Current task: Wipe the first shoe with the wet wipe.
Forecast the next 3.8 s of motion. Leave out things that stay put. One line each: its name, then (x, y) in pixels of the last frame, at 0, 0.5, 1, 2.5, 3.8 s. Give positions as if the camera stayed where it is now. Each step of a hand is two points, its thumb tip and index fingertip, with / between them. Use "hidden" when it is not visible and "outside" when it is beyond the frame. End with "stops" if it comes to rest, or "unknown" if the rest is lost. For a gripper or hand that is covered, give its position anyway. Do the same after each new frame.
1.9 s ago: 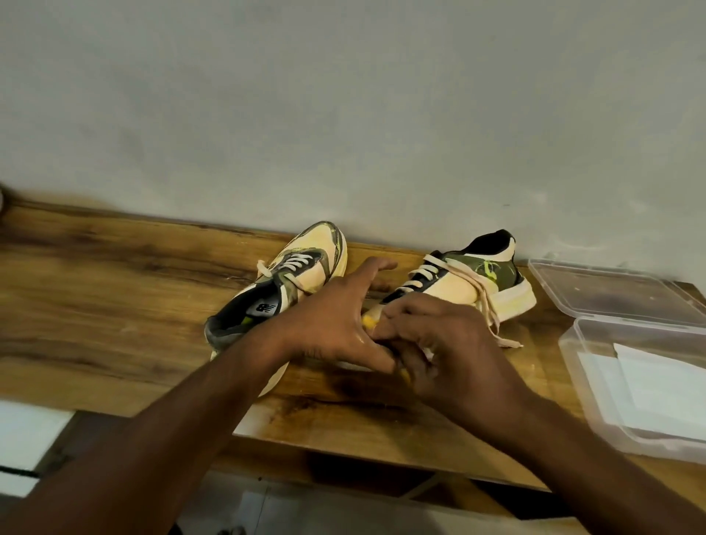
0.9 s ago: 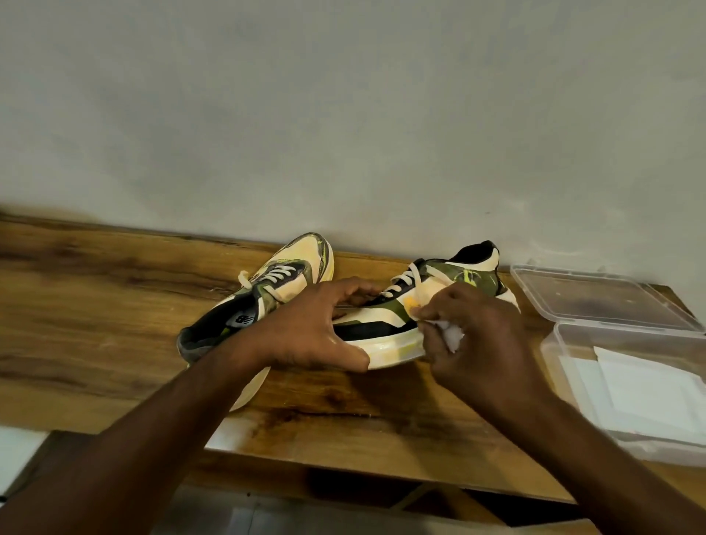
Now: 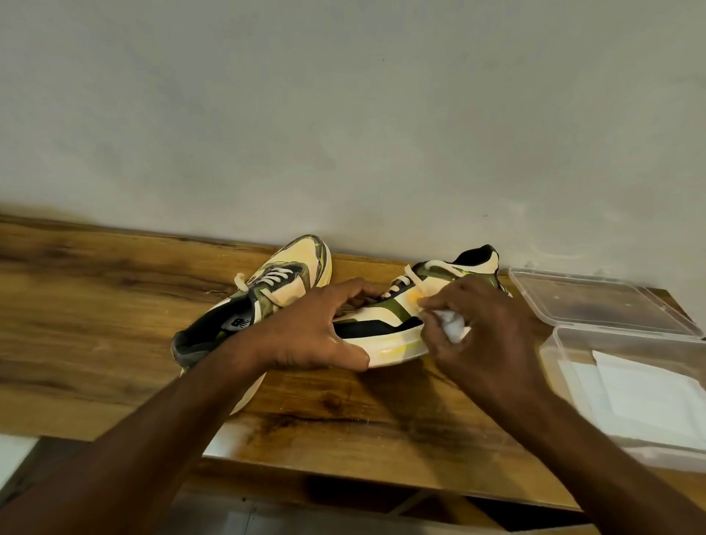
cream, green and black sneaker: (415, 309) (419, 317) (428, 315) (411, 313) (425, 307)
crumpled yellow-stained wet wipe: (445, 320) (456, 299) (483, 287) (450, 314) (474, 299)
left hand: (368, 361)/(386, 295) (373, 373)/(392, 302) (374, 376)/(396, 299) (355, 371)/(383, 292) (413, 374)/(385, 294)
right hand: (427, 323)/(422, 306) (447, 301)/(441, 286) (475, 293)/(469, 277) (440, 321)/(430, 303) (460, 301)/(455, 284)

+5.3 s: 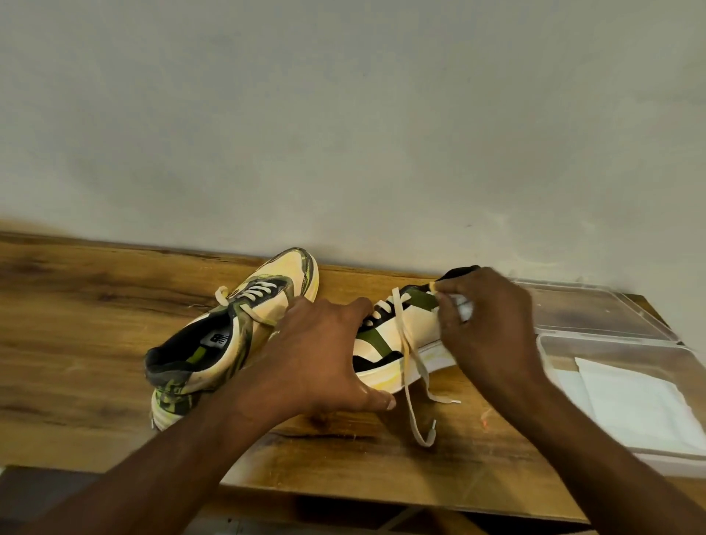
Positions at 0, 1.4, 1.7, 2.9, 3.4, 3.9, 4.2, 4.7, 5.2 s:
cream, green and black sneaker: (410, 329) (396, 319) (389, 321) (379, 317) (385, 321) (430, 346) (417, 337) (390, 316) (393, 319)
crumpled yellow-stained wet wipe: (457, 303) (482, 305) (473, 305) (438, 318) (470, 301) (524, 318) (506, 335) (474, 367) (464, 325)
left hand: (401, 397)/(378, 313) (369, 386)/(358, 314) (367, 382)/(358, 312) (368, 376)/(354, 305) (368, 383)/(355, 309) (384, 404)/(395, 316) (359, 378)/(384, 297) (416, 397)/(438, 349) (416, 340)/(418, 343)
right hand: (442, 299)/(435, 284) (476, 306)/(471, 294) (464, 310)/(457, 302) (434, 325)/(425, 315) (458, 303)/(454, 294) (523, 327)/(514, 316) (521, 336)/(512, 329) (471, 356)/(470, 363) (454, 317)/(456, 311)

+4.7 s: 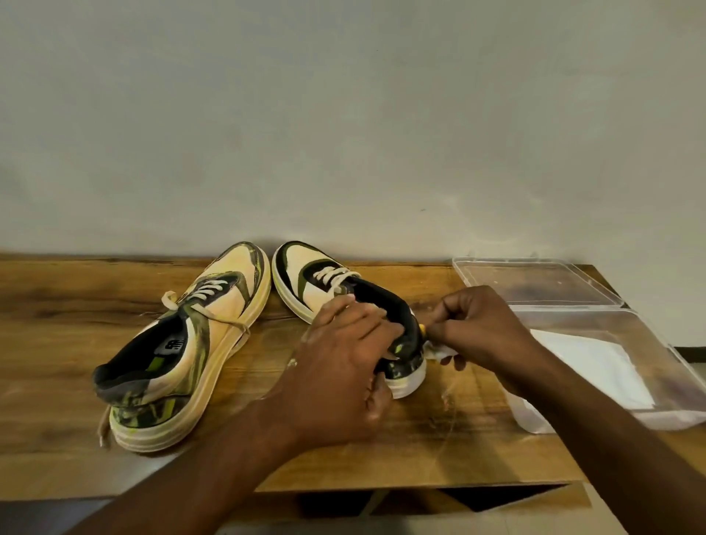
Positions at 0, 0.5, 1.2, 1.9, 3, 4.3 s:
cream, green and black sneaker: (351, 303) (352, 306) (351, 295) (349, 293) (364, 292) (365, 294)
crumpled yellow-stained wet wipe: (436, 345) (421, 305) (418, 302) (420, 301) (412, 277) (427, 277)
left hand: (381, 380)/(400, 331) (374, 324)/(379, 327) (363, 295)/(383, 282) (365, 297)/(389, 280) (342, 255)/(354, 236) (342, 259)/(356, 239)
right hand: (433, 335)/(432, 342) (411, 298)/(412, 292) (406, 292)/(410, 288) (405, 293)/(407, 287) (407, 277)/(406, 262) (438, 275)/(425, 259)

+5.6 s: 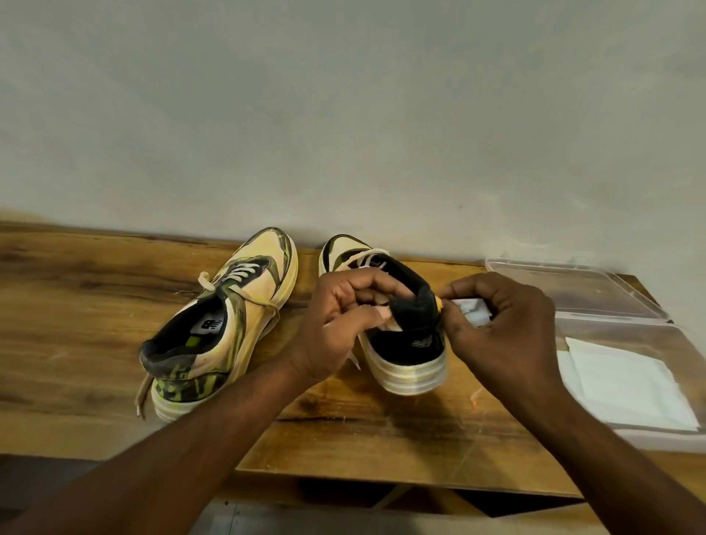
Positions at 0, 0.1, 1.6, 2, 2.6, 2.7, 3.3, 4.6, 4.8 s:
cream, green and black sneaker: (390, 314) (386, 318) (394, 301) (397, 297) (394, 300) (395, 300) (384, 302) (385, 293) (385, 294)
crumpled yellow-stained wet wipe: (466, 310) (460, 320) (380, 330) (366, 347) (377, 340) (345, 378) (397, 311) (359, 324) (354, 345)
left hand: (390, 308)/(407, 296) (410, 323)/(409, 319) (371, 300)/(368, 311) (378, 300)/(365, 316) (365, 304)/(357, 316) (365, 303)/(360, 311) (351, 290)/(352, 301) (366, 292)/(363, 290) (365, 294)/(363, 290)
right hand: (445, 307)/(439, 292) (437, 315)/(433, 303) (377, 336)/(378, 322) (368, 359)/(362, 349) (385, 360)/(373, 347) (368, 397)/(348, 383) (405, 323)/(401, 310) (369, 331)/(366, 314) (371, 352)/(364, 335)

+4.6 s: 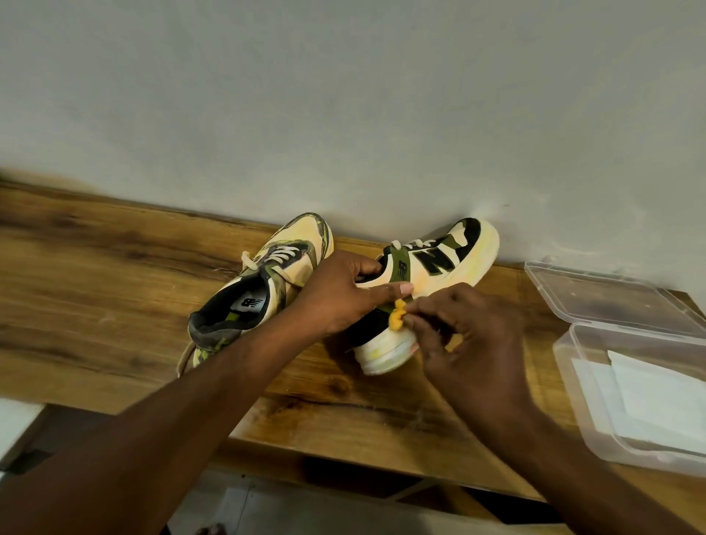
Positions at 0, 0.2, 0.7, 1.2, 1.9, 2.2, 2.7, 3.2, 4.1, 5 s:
cream, green and black sneaker: (425, 287) (424, 288) (418, 288) (422, 287) (422, 287) (423, 283) (422, 286) (421, 281) (411, 294) (406, 294)
crumpled yellow-stained wet wipe: (399, 315) (392, 336) (418, 310) (430, 294) (426, 309) (398, 314) (425, 302) (399, 309) (386, 323) (438, 284)
left hand: (406, 285)/(402, 282) (405, 286)/(402, 282) (399, 283)/(397, 278) (408, 285)/(398, 278) (405, 283)/(398, 279) (404, 284)/(399, 280) (405, 283)/(399, 278) (418, 285)/(384, 295) (398, 284)/(378, 292) (401, 357)/(375, 268)
right hand: (410, 324)/(408, 306) (409, 345)/(404, 327) (432, 320)/(429, 300) (442, 301)/(437, 282) (441, 314)/(432, 297) (416, 331)/(404, 315) (442, 308)/(431, 292) (417, 317)/(404, 299) (407, 338)/(399, 316) (452, 299)/(447, 279)

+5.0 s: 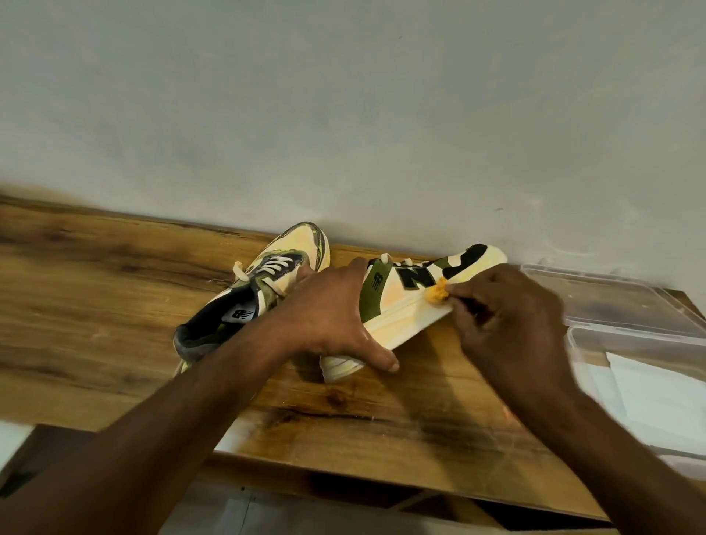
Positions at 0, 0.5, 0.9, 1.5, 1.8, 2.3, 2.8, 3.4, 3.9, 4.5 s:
cream, green and black sneaker: (406, 303) (407, 318) (404, 319) (411, 320) (409, 320) (411, 319) (411, 319) (412, 321) (411, 314) (419, 318)
crumpled yellow-stained wet wipe: (438, 292) (420, 313) (417, 306) (469, 292) (445, 303) (478, 288) (472, 286) (477, 299) (449, 297) (456, 303)
left hand: (402, 369)/(374, 277) (381, 382)/(381, 289) (376, 377)/(380, 289) (379, 385)/(383, 287) (381, 383)/(384, 284) (380, 383)/(383, 286) (380, 383)/(382, 287) (376, 386)/(384, 293) (442, 362)/(417, 263) (454, 329)/(441, 288)
right hand: (453, 308)/(447, 287) (427, 348)/(418, 323) (419, 342)/(410, 318) (484, 310)/(475, 294) (456, 325)/(448, 310) (492, 304)/(485, 288) (481, 306)/(473, 289) (484, 319)/(483, 307) (452, 319)/(451, 294) (461, 324)/(458, 306)

